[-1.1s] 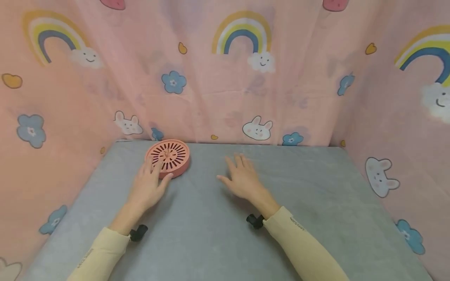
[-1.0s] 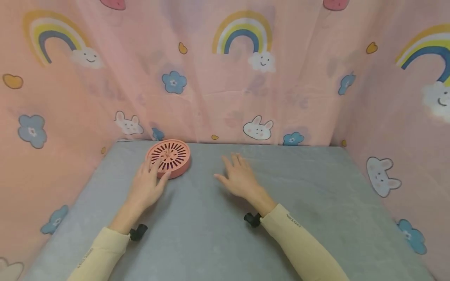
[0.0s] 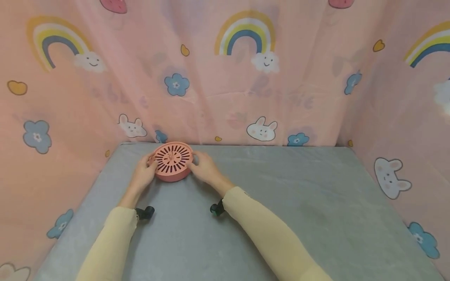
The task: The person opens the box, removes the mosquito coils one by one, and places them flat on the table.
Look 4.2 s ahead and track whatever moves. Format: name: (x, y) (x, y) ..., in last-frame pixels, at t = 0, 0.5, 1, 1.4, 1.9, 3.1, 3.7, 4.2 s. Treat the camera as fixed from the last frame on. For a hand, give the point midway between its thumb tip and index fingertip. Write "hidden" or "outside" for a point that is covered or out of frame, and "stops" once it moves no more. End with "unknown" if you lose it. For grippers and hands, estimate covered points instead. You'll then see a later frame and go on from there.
round pink box base: (173, 164) (173, 165) (179, 164) (191, 166) (208, 168) (244, 175) stops
round pink slotted lid: (172, 158) (172, 158) (178, 158) (190, 159) (207, 161) (244, 169) stops
left hand: (163, 155) (164, 158) (169, 159) (181, 160) (197, 162) (235, 169) (238, 171) (239, 171)
right hand: (197, 156) (193, 158) (200, 158) (212, 158) (230, 162) (268, 170) (273, 167) (262, 161)

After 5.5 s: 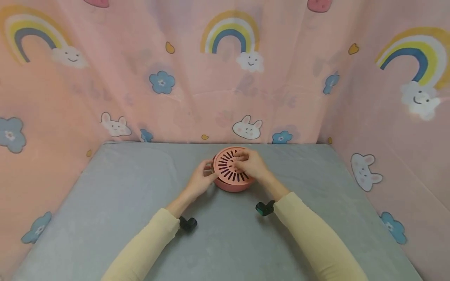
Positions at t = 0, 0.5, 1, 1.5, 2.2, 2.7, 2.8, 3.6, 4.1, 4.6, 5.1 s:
round pink slotted lid: (234, 165) (249, 164) (270, 159) (271, 155) (263, 160) stops
right hand: (240, 158) (255, 156) (275, 152) (278, 148) (270, 154) (272, 153) (270, 153) (247, 156) (236, 158) (236, 160) (241, 156)

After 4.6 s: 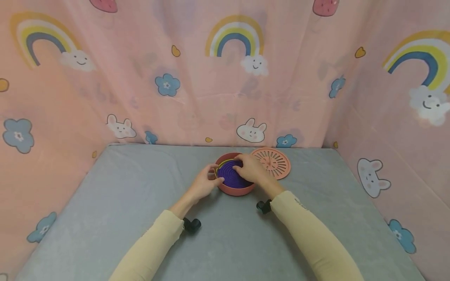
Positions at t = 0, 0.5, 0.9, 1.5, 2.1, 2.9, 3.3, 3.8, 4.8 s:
purple mosquito coil: (236, 174) (238, 173) (239, 171) (242, 168) (256, 163) (303, 168) (313, 172) (312, 178) (311, 179)
right hand: (240, 163) (244, 159) (247, 161) (256, 156) (272, 153) (319, 159) (328, 165) (327, 174) (302, 166)

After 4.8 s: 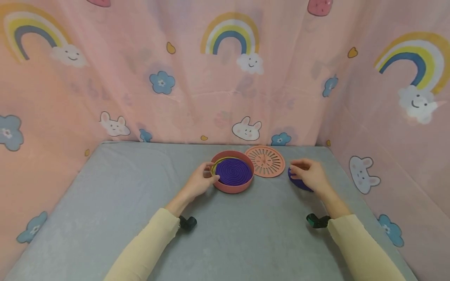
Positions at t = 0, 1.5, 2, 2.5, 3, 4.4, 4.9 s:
purple mosquito coil: (233, 172) (233, 172) (232, 172) (233, 171) (234, 171) (266, 167) (283, 180)
right hand: (296, 164) (237, 158) (235, 161) (236, 158) (239, 158) (280, 160) (296, 173)

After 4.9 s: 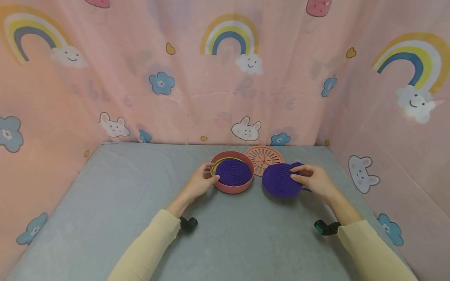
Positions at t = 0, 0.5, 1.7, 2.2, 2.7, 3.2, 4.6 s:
purple mosquito coil: (283, 180) (282, 194) stops
right hand: (296, 173) (294, 185) (285, 165) (268, 158) (252, 155) (240, 156) (236, 161)

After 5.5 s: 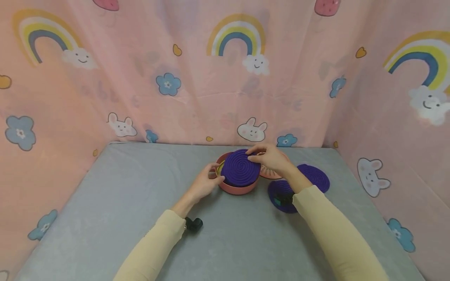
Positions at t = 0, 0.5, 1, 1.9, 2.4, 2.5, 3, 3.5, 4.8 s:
purple mosquito coil: (241, 168) (262, 170) (290, 177) (332, 201) (330, 213) stops
right hand: (254, 155) (274, 159) (303, 166) (344, 192) (340, 201) (339, 201) (341, 192) (316, 175) (262, 168)

